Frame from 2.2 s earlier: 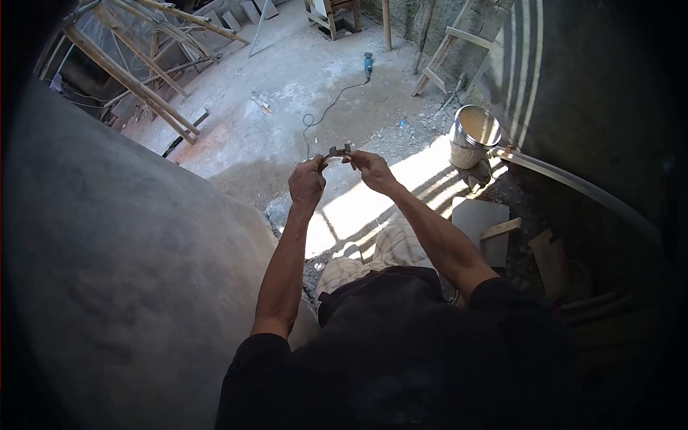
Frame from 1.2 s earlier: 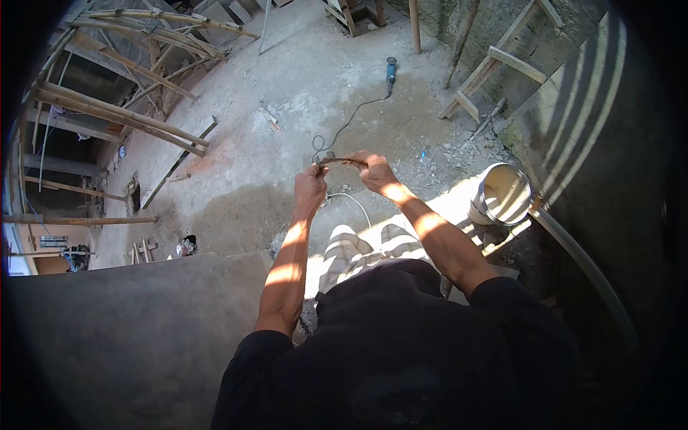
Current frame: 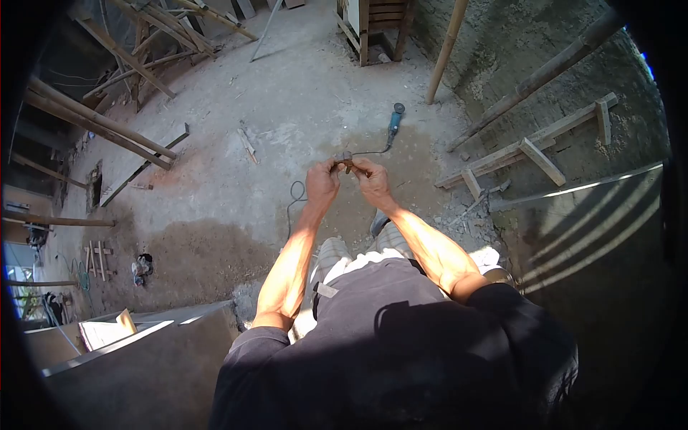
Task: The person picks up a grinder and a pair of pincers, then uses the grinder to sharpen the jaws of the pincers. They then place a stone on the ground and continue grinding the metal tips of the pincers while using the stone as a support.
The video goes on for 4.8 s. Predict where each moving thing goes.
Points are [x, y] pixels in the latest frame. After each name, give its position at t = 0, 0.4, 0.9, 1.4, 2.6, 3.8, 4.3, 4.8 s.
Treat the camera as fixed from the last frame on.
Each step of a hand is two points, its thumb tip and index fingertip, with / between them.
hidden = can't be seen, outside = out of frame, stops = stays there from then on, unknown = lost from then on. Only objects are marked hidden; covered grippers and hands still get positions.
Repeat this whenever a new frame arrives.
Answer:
metal pincers: [345, 164] [368, 119] [365, 107] [347, 122] [359, 136] stops
teal corded angle grinder: [394, 123] [394, 123] [394, 123] [394, 123] [393, 122] [380, 115] [387, 116] [385, 117]
left hand: [337, 165]/[338, 162] [366, 122]/[365, 123] [357, 116]/[354, 117] [341, 124]/[341, 124] [377, 126]/[373, 132] [384, 122]/[376, 117] stops
right hand: [356, 169]/[347, 161] [377, 127]/[370, 122] [375, 119]/[371, 116] [377, 138]/[379, 138] [385, 129]/[389, 128] [382, 124]/[381, 127] [391, 125]/[380, 128] [390, 127]/[379, 132]

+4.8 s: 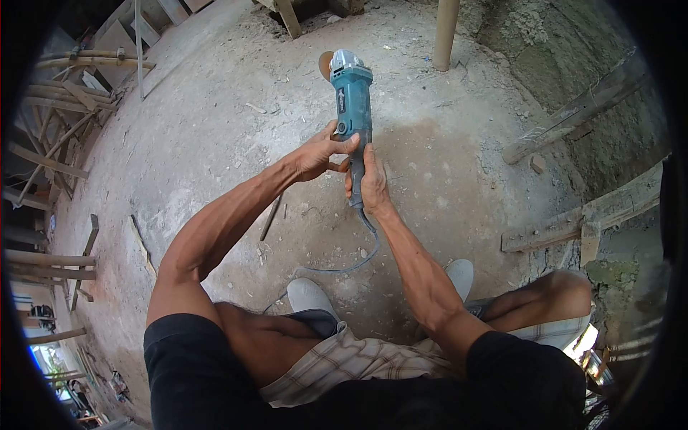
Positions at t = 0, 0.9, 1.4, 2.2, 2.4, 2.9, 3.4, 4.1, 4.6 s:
metal pincers: [273, 213] [271, 193] [266, 182] [276, 179] [279, 177] [282, 171] [285, 186] [283, 181] [283, 180]
teal corded angle grinder: [354, 116] [376, 153] [374, 159] [352, 184] [350, 186] [345, 190] [343, 196] [355, 187] [346, 189]
left hand: [360, 146]/[346, 124] [286, 200]/[270, 185] [273, 168]/[267, 174] [278, 169]/[284, 174] [276, 168]/[283, 174] [282, 162]/[280, 168] [289, 177]/[288, 180] [291, 174]/[276, 181] [290, 176]/[279, 183]
right hand: [376, 145]/[347, 168] [374, 135]/[365, 141] [362, 155]/[372, 148] [341, 183]/[347, 179] [337, 188]/[344, 180] [331, 195]/[340, 184] [332, 200]/[344, 186] [345, 188]/[355, 182] [336, 195]/[351, 176]

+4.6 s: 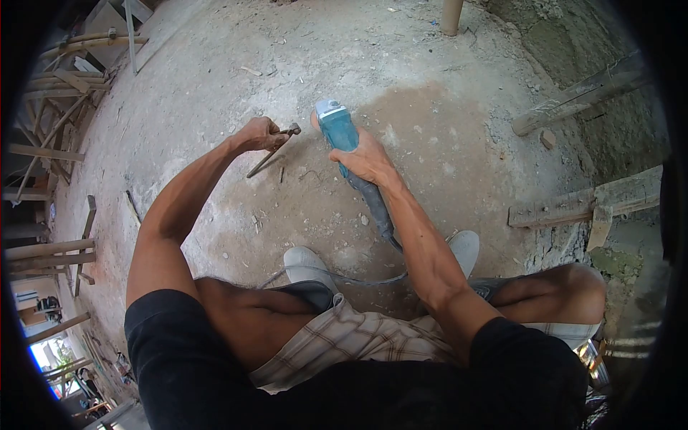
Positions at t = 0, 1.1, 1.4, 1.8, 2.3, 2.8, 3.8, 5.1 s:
metal pincers: [277, 141] [279, 142] [274, 141] [200, 177] [143, 284] [151, 265] [236, 216] [294, 161]
teal corded angle grinder: [346, 150] [344, 146] [357, 137] [369, 115] [354, 120] [341, 119] [395, 126] [404, 133]
pale splintered wood strip: [133, 206] [133, 206] [133, 206] [133, 206] [133, 206] [131, 217] [295, 167] [312, 164]
left hand: [287, 138]/[274, 146] [289, 139]/[277, 144] [286, 135]/[270, 139] [198, 181]/[198, 176] [147, 260]/[136, 260] [151, 242]/[142, 250] [242, 212]/[238, 212] [305, 171]/[290, 162]
right hand: [335, 156]/[352, 137] [331, 159]/[343, 143] [345, 141]/[356, 137] [355, 118]/[365, 118] [343, 114]/[354, 118] [332, 119]/[339, 128] [387, 120]/[392, 123] [396, 125]/[402, 126]

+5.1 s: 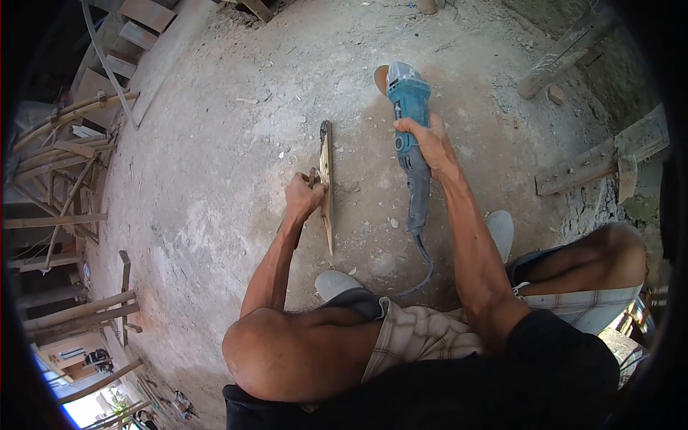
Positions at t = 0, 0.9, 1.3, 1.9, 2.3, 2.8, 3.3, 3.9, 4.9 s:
metal pincers: [311, 180] [266, 200] [306, 181] [352, 215] [352, 204] [314, 214] [321, 157] hidden [276, 205]
teal corded angle grinder: [412, 129] [410, 134] [432, 123] [428, 127] [390, 125] [309, 124] [303, 102] [266, 56] [234, 165]
gray-white stone: hidden [635, 283] [635, 283] [635, 283] [635, 283] [635, 283] [633, 279] [631, 276] [479, 126]
left hand: [324, 187]/[307, 182] [266, 173]/[261, 179] [317, 164]/[312, 164] [377, 158]/[376, 184] [394, 171]/[373, 185] [328, 163]/[330, 149] [338, 121]/[332, 112] [300, 92]/[291, 92] [259, 194]/[256, 192]
right hand: [401, 123]/[408, 122] [400, 132]/[416, 121] [434, 111]/[420, 112] [436, 114]/[415, 115] [387, 120]/[385, 110] [305, 124]/[329, 112] unknown

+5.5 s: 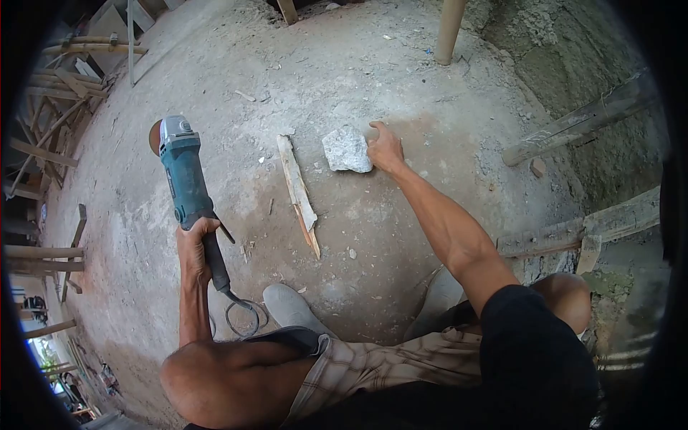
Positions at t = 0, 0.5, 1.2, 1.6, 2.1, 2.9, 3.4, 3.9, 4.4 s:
metal pincers: [225, 230] [235, 230] [234, 233] [235, 233] [237, 232] [234, 159] [245, 159] [302, 85] [262, 130]
teal corded angle grinder: [191, 193] [203, 188] [199, 191] [202, 188] [212, 185] [261, 153] [415, 153] [481, 167] [470, 165]
pale splintered wood strip: [298, 193] [298, 193] [298, 193] [298, 193] [298, 193] [298, 193] [298, 193] [298, 193] [285, 200]
left hand: [211, 221]/[207, 215] [223, 223]/[216, 214] [219, 226]/[215, 217] [221, 223]/[217, 214] [232, 220]/[227, 216] [276, 195]/[264, 195] [243, 163]/[237, 163] [295, 90]/[292, 94] [252, 133]/[254, 131]
right hand: [366, 138]/[374, 127] [341, 154]/[371, 140] [355, 142]/[368, 121] [339, 157]/[358, 139] [349, 153]/[361, 148] [247, 176]/[249, 171] [410, 157]/[393, 156] [481, 157]/[457, 164] [470, 156]/[449, 162]

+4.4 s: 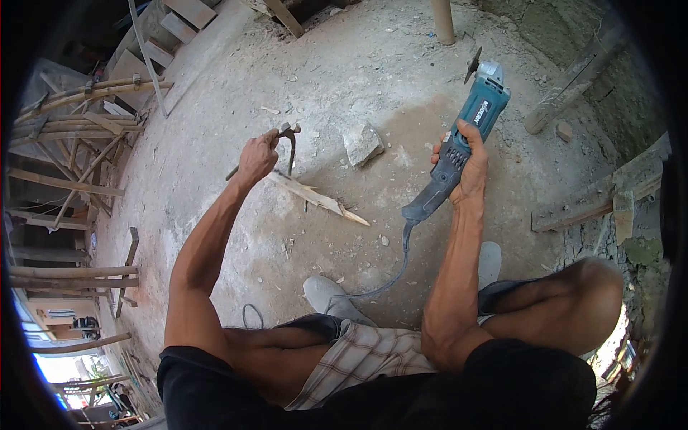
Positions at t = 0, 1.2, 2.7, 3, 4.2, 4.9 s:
metal pincers: [283, 138] [335, 129] [338, 135] stops
teal corded angle grinder: [468, 133] [415, 154] [401, 144] stops
pale splintered wood strip: [314, 197] [257, 179] hidden hidden hidden hidden
left hand: [274, 141]/[276, 140] [340, 125]/[336, 128] [346, 119]/[339, 133] [344, 117]/[330, 131] stops
right hand: [463, 124]/[448, 135] [404, 163]/[422, 156] [390, 160]/[416, 144] [386, 159]/[411, 141] [387, 156]/[410, 144] [387, 158]/[410, 150]

